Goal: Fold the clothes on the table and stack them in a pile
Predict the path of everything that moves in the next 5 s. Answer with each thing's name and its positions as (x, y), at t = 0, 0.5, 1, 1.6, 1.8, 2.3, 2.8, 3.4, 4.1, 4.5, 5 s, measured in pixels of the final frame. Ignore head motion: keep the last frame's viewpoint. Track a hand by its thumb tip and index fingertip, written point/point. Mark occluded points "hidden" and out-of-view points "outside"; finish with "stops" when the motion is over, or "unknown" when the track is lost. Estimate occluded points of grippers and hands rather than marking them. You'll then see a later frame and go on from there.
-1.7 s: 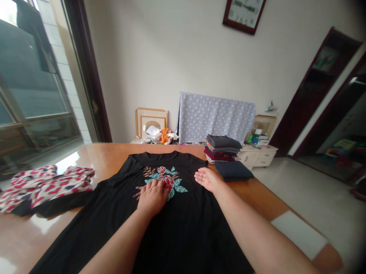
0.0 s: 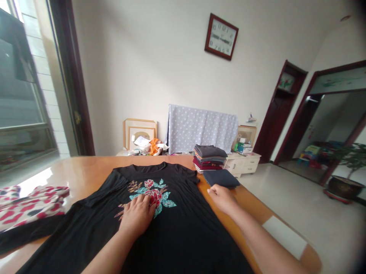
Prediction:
right hand: (209, 191)/(210, 195) (187, 167)/(188, 166) (186, 170)/(187, 168) (178, 166)/(181, 170) (188, 174)/(188, 175) (176, 185)/(174, 181) (189, 162)/(187, 161) (182, 168)/(181, 170) (189, 184)/(192, 188) (181, 176)/(181, 178) (170, 170)/(172, 170)

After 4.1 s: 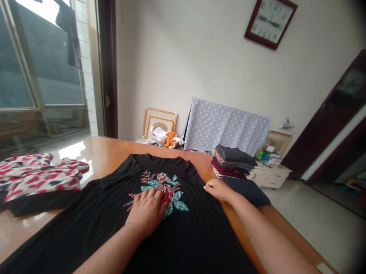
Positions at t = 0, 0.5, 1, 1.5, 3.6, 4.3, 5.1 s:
right hand: (206, 188)/(209, 192) (197, 176)/(197, 178) (185, 166)/(187, 166) (190, 159)/(189, 161) unknown

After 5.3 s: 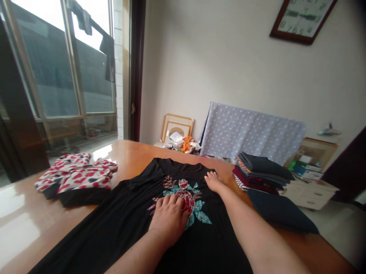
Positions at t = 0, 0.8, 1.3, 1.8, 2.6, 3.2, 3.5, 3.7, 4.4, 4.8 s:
black T-shirt with rose design: (178, 221) (174, 229) (174, 229) (174, 229) (174, 229) (174, 229) (174, 229) (174, 229) outside outside
left hand: (188, 210)/(184, 207) (191, 215)/(185, 210) (194, 223)/(185, 216) outside/(136, 254) outside outside outside unknown
right hand: (206, 176)/(207, 173) (227, 245)/(221, 230) outside outside outside unknown

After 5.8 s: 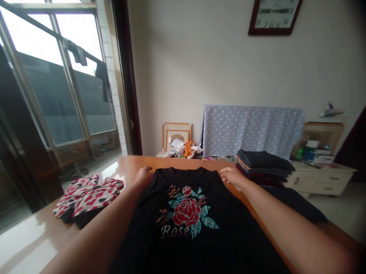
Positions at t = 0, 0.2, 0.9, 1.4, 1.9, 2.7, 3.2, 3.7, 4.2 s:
black T-shirt with rose design: (186, 232) (187, 229) (189, 234) (188, 231) outside outside outside outside outside
left hand: (154, 174)/(152, 169) (157, 172)/(154, 165) (165, 177)/(161, 173) (160, 178)/(162, 175) (121, 240)/(129, 228) outside outside unknown
right hand: (221, 174)/(220, 174) (217, 170)/(217, 169) (208, 175)/(209, 171) (212, 175)/(211, 173) (255, 240)/(249, 230) outside outside outside outside

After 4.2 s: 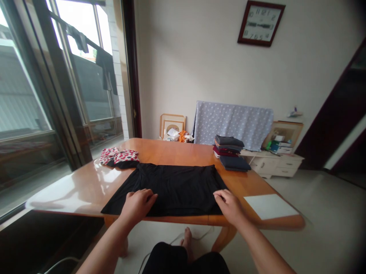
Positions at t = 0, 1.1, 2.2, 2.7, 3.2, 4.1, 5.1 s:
black T-shirt with rose design: (177, 190) (184, 193) (184, 193) (184, 193) (184, 193) (184, 193) (187, 193)
left hand: (156, 195)/(151, 203) (166, 187)/(164, 182) (161, 173)/(156, 168) (161, 174)/(155, 168) (161, 167)/(155, 165) (146, 180)/(146, 178) (139, 212)/(143, 208)
right hand: (218, 196)/(214, 197) (227, 181)/(228, 181) (215, 175)/(219, 171) (212, 173)/(216, 169) (212, 174)/(216, 170) (213, 180)/(214, 176) (158, 220)/(159, 209)

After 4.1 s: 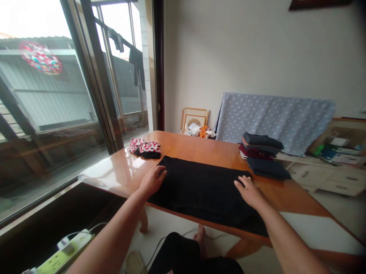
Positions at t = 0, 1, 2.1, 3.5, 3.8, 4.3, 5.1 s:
left hand: (166, 172)/(166, 169) (158, 201)/(161, 197) unknown
right hand: (237, 183)/(239, 178) (174, 214)/(176, 203) (200, 212)/(196, 203) (264, 210)/(257, 206) (268, 204)/(260, 206) (262, 201)/(257, 197) (240, 188)/(245, 180)

